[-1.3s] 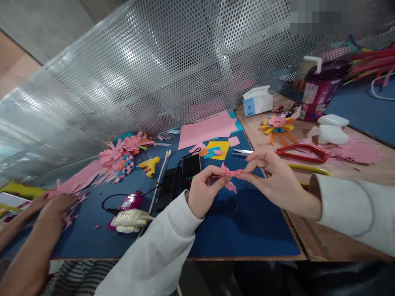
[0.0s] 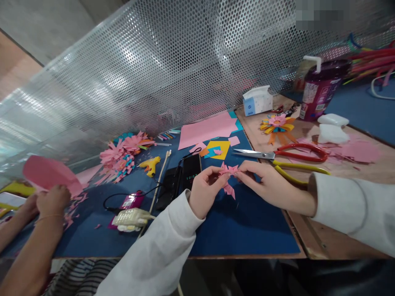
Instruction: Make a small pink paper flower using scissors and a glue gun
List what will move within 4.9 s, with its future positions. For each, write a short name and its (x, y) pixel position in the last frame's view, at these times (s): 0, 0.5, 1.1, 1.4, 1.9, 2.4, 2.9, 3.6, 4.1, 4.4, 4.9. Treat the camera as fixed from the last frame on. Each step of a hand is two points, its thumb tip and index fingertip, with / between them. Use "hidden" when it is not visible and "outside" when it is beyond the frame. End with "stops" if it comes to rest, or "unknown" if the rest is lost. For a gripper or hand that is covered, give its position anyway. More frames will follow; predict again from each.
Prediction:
pink folded paper petal chain: (228, 176) (228, 177) (230, 180) (231, 182) (232, 183) (234, 183) (232, 187) (220, 173) (212, 167) (214, 167) (223, 172)
left hand: (231, 174)/(228, 175) (232, 175)/(228, 176) (235, 180)/(231, 182) (236, 183)/(231, 185) (238, 183)/(234, 185) (235, 184)/(233, 189) (235, 184)/(233, 189) (219, 164)/(217, 168) (212, 159)/(209, 162) (214, 160)/(211, 162) (224, 167)/(219, 168)
right hand: (237, 174)/(239, 182) (237, 175)/(240, 183) (238, 180)/(239, 183) (240, 182)/(241, 186) (242, 183)/(244, 188) (235, 184)/(241, 185) (234, 182)/(244, 195) (237, 174)/(240, 180) unknown

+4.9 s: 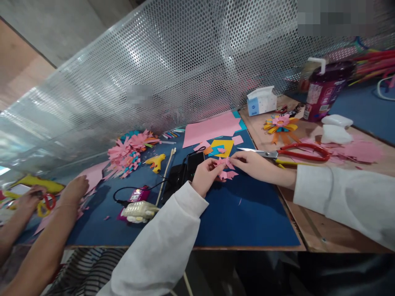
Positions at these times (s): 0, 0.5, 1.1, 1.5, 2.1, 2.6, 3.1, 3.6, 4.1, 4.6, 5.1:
pink folded paper petal chain: (226, 169) (225, 169) (217, 161) (213, 158) (213, 158) (217, 162) (218, 162) (221, 166) (220, 167) (222, 170) (221, 164)
left hand: (228, 164)/(222, 165) (227, 163)/(224, 166) (217, 156)/(215, 160) (212, 154)/(211, 157) (211, 154)/(210, 157) (216, 157)/(214, 162) (218, 156)/(215, 162) (221, 159)/(218, 163) (220, 157)/(218, 164) (222, 160)/(223, 165) (223, 164)/(219, 161)
right hand: (230, 159)/(230, 167) (229, 163)/(227, 167) (225, 150)/(225, 154) (226, 155)/(214, 156) (223, 149)/(218, 148) (220, 150)/(219, 154) (236, 162)/(232, 162) (218, 159)/(221, 156) (219, 162)/(220, 157) (220, 150)/(224, 155) (221, 153)/(222, 155)

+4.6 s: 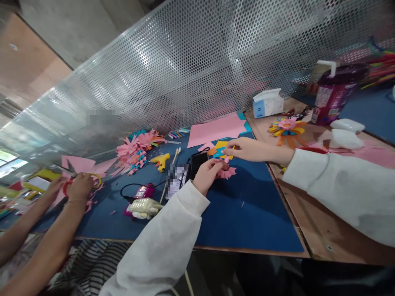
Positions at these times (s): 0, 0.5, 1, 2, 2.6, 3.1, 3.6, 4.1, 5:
pink folded paper petal chain: (226, 170) (225, 165) (226, 165) (227, 165) (223, 161) (211, 151) (199, 142) (188, 132) (203, 153)
yellow glue gun: (160, 160) (160, 160) (160, 160) (160, 160) (160, 160) (170, 150) (181, 139) (193, 126) (229, 140)
left hand: (226, 161)/(226, 166) (227, 164)/(223, 162) (225, 167)/(224, 164) (226, 167)/(224, 165) (221, 159)/(221, 159) unknown
right hand: (225, 150)/(228, 156) (225, 154)/(226, 156) (224, 164)/(223, 161) (224, 161)/(230, 165) (224, 160)/(223, 158) (230, 156)/(221, 147) (230, 159)/(220, 155) (213, 137)/(207, 139) (219, 143)/(222, 148)

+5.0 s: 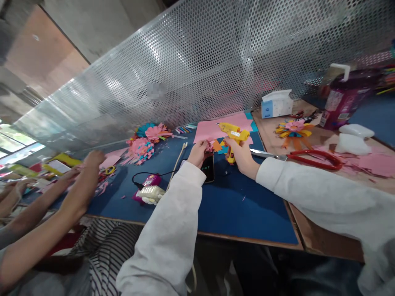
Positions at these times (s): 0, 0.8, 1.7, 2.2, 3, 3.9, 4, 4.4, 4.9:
pink folded paper petal chain: (209, 149) (216, 148) (216, 146) (217, 146) (217, 145) (214, 143) stops
yellow glue gun: (235, 137) (243, 154) stops
left hand: (210, 139)/(210, 143) (219, 139)/(218, 145) (219, 141)/(215, 141) (218, 140)/(213, 141) (218, 142)/(212, 143) (215, 140)/(212, 140) (215, 140)/(212, 140) (215, 139)/(212, 140) (209, 138)/(208, 139)
right hand: (225, 140)/(228, 144) (231, 158)/(234, 162) (235, 157)/(240, 165) (233, 160)/(240, 166) (233, 161)/(241, 168) (234, 160)/(238, 168) (233, 160)/(237, 166) stops

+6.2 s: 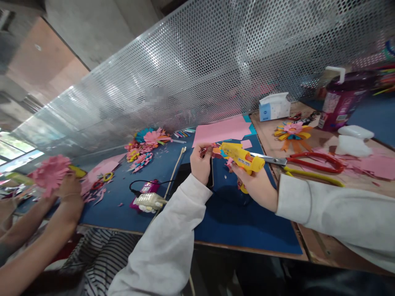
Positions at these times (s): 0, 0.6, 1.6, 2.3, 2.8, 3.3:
pink folded paper petal chain: (210, 148) (210, 148) (178, 140) (179, 140) (197, 147) (208, 152)
yellow glue gun: (242, 158) (242, 157) (220, 63) (178, 127) (158, 157) (158, 157)
left hand: (212, 145)/(211, 146) (213, 144)/(211, 147) (169, 135)/(172, 138) (167, 137)/(167, 137) (188, 139)/(187, 139) (204, 143)/(203, 145)
right hand: (231, 164)/(231, 165) (232, 161)/(230, 160) (207, 77)/(205, 78) unknown

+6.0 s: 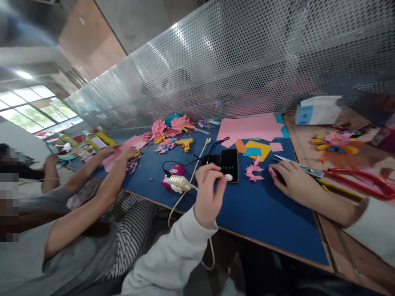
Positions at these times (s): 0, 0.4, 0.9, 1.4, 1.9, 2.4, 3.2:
pink folded paper petal chain: (253, 171) (252, 171) (260, 163) (257, 168) (258, 171) stops
right hand: (273, 175)/(269, 168) (272, 172)/(269, 171) (269, 170)/(270, 169) (271, 172)/(267, 169) (271, 176)/(269, 176) (270, 177)/(269, 173) (271, 177)/(270, 180)

